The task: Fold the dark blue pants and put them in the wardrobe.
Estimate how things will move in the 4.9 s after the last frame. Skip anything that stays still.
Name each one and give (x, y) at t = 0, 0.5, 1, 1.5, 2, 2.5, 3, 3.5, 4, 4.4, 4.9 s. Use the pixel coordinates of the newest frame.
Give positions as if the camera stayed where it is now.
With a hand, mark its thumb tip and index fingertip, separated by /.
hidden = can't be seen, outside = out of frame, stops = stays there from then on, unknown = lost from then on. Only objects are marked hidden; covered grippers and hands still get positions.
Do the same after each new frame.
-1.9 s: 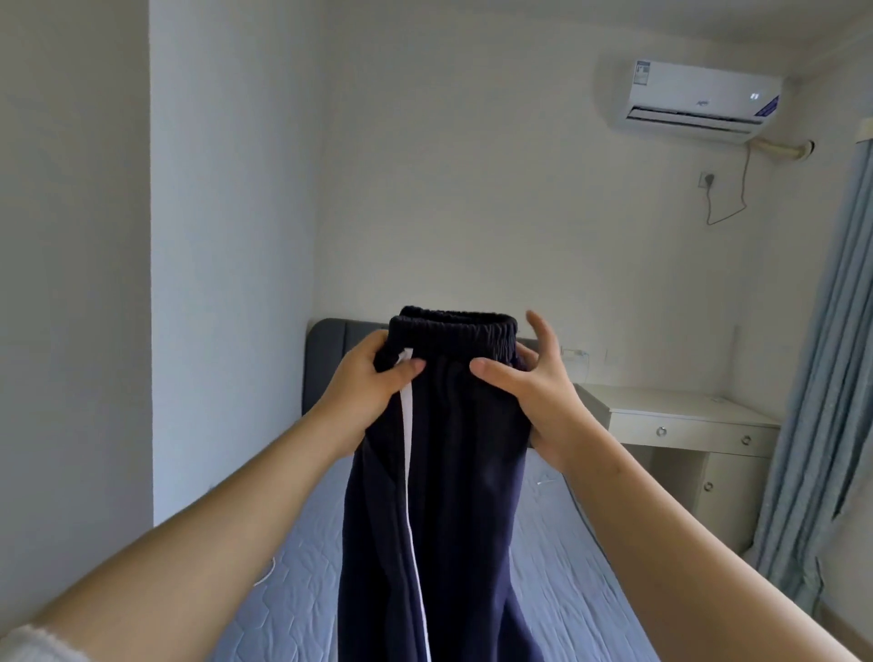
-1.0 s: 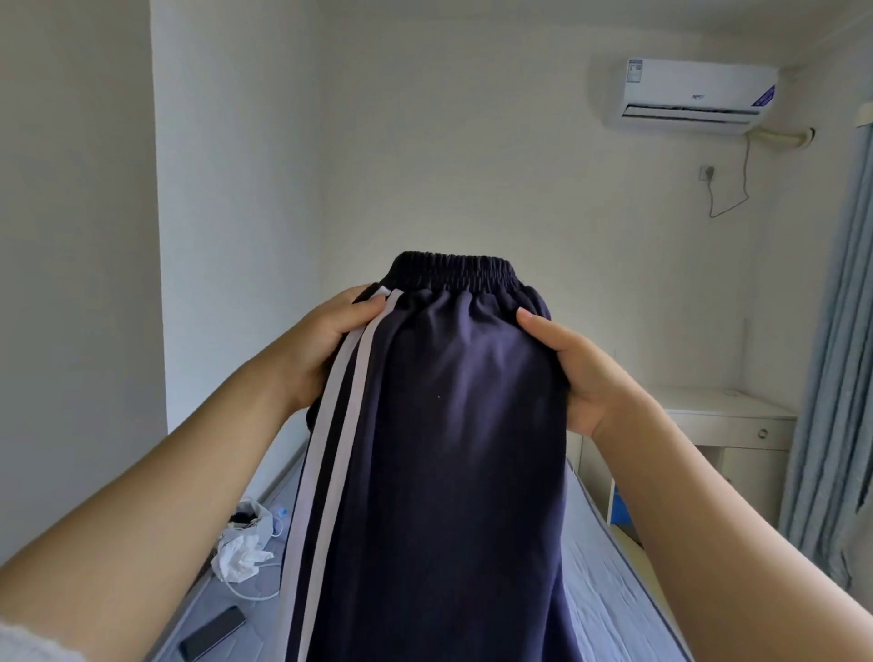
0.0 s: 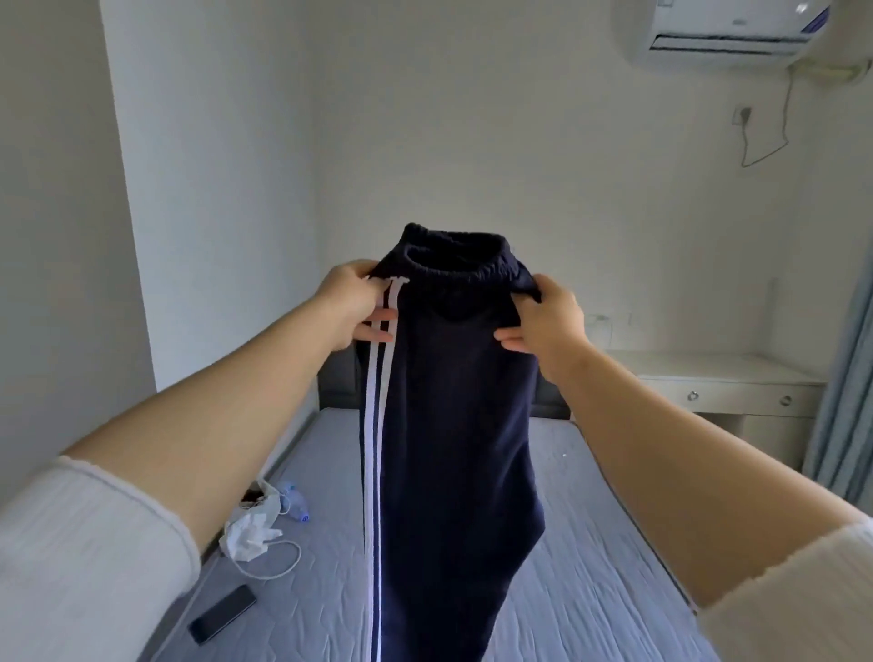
navy pants with white stripes: (450, 444) (402, 467) outside outside outside outside outside outside outside outside outside
left hand: (390, 275)/(396, 266) (333, 356)/(333, 350) outside outside outside outside outside outside outside outside outside
right hand: (521, 293)/(508, 291) (486, 378)/(476, 368) outside outside outside outside outside outside outside outside outside

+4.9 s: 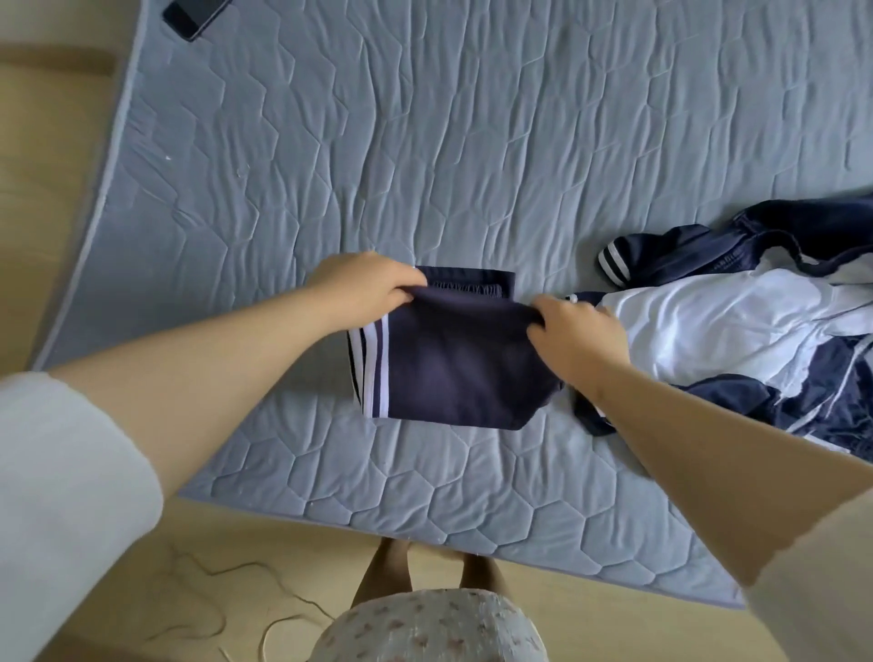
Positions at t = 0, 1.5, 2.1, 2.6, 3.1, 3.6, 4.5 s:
navy pants with white stripes: (450, 352) (450, 331) (457, 322) (455, 332) (433, 384) (348, 374) hidden
left hand: (409, 284)/(425, 288) (374, 368)/(344, 323) (447, 350)/(444, 299) (398, 335)/(368, 325) (380, 381)/(385, 391) (255, 384)/(276, 392) unknown
right hand: (537, 315)/(536, 315) (495, 376)/(505, 341) (458, 331)/(470, 291) (498, 347)/(528, 352) (475, 389)/(472, 407) (417, 363)/(416, 374) unknown

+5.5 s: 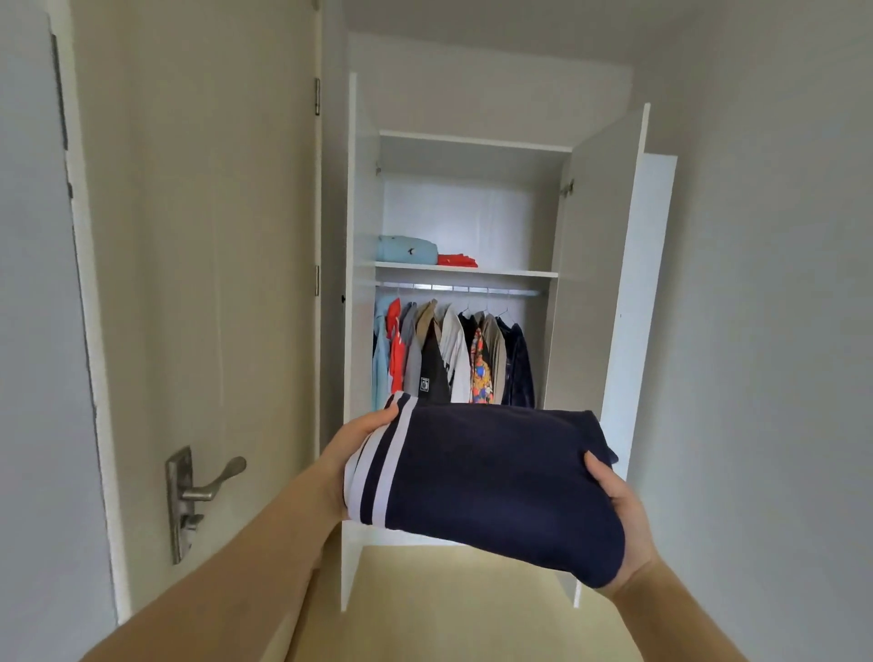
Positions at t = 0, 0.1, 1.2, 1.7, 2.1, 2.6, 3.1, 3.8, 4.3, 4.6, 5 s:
navy pants with white stripes: hidden hidden (475, 310) (499, 278) (504, 249) (505, 259) (504, 264) (496, 260) stops

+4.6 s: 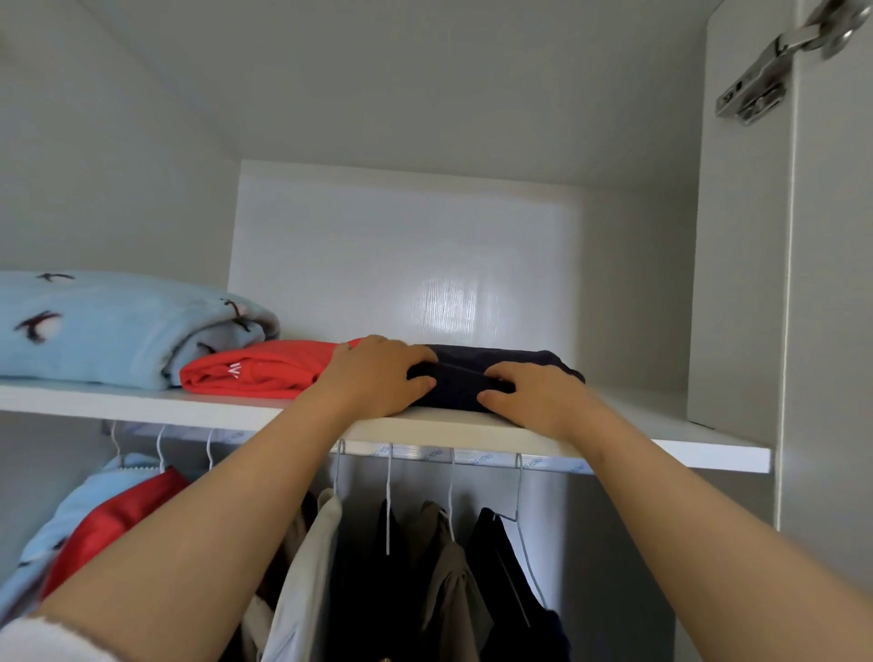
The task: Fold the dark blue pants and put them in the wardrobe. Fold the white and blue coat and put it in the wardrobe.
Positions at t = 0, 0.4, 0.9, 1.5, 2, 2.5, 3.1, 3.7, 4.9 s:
left hand: (436, 372)/(438, 350) (439, 378)/(434, 352) (424, 443)/(424, 388) outside unknown
right hand: (477, 385)/(477, 370) (491, 371)/(490, 361) (512, 429)/(508, 387) outside unknown

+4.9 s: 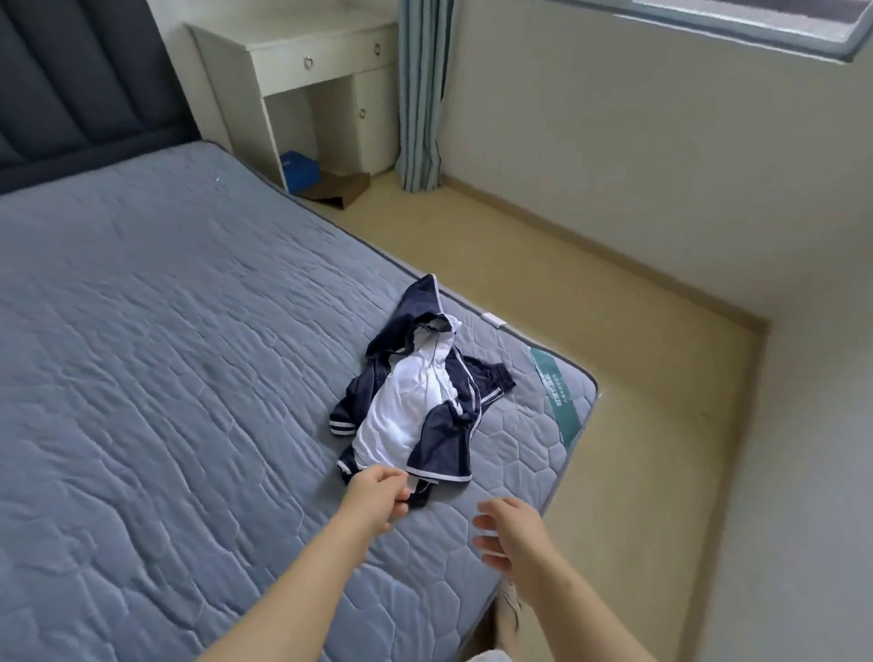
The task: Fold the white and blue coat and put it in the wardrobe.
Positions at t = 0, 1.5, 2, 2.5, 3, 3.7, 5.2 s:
white and navy zip jacket: (412, 407) (413, 401) (403, 423) (314, 579) (305, 577) (285, 497) (297, 520)
left hand: (401, 475)/(409, 476) (410, 424)/(414, 433) (360, 431)/(370, 446) (209, 528)/(214, 545) (169, 559)/(185, 539) (157, 478)/(176, 475) (218, 440)/(176, 421)
right hand: (481, 509)/(476, 511) (466, 426)/(462, 427) (425, 423)/(407, 394) (319, 481)/(326, 489) (272, 468)/(254, 480) (241, 439)/(226, 391) (244, 454)/(222, 449)

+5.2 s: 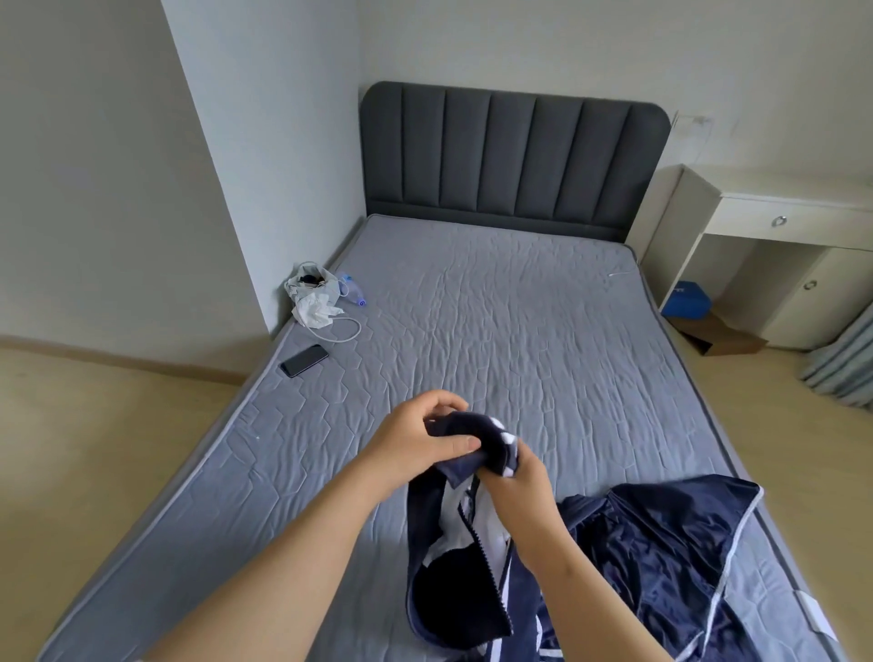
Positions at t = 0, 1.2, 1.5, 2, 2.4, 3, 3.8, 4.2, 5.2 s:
white and navy zip jacket: (464, 539) (482, 493) (474, 467) (424, 468) (331, 512) (361, 532) (403, 490) (403, 490) (391, 515)
left hand: (476, 441)/(470, 410) (463, 445)/(478, 396) (426, 384)/(439, 382) (359, 370)/(362, 376) (225, 406)/(222, 415) (305, 392)/(309, 394) (369, 437)/(372, 423) (352, 573)/(362, 554) outside/(304, 645)
right hand: (478, 464)/(472, 448) (488, 407)/(482, 385) (506, 381)/(505, 372) (494, 379)/(495, 418) (381, 431)/(375, 478) (426, 431)/(421, 435) (416, 454)/(438, 438) (385, 598)/(409, 570) (408, 661)/(395, 627)

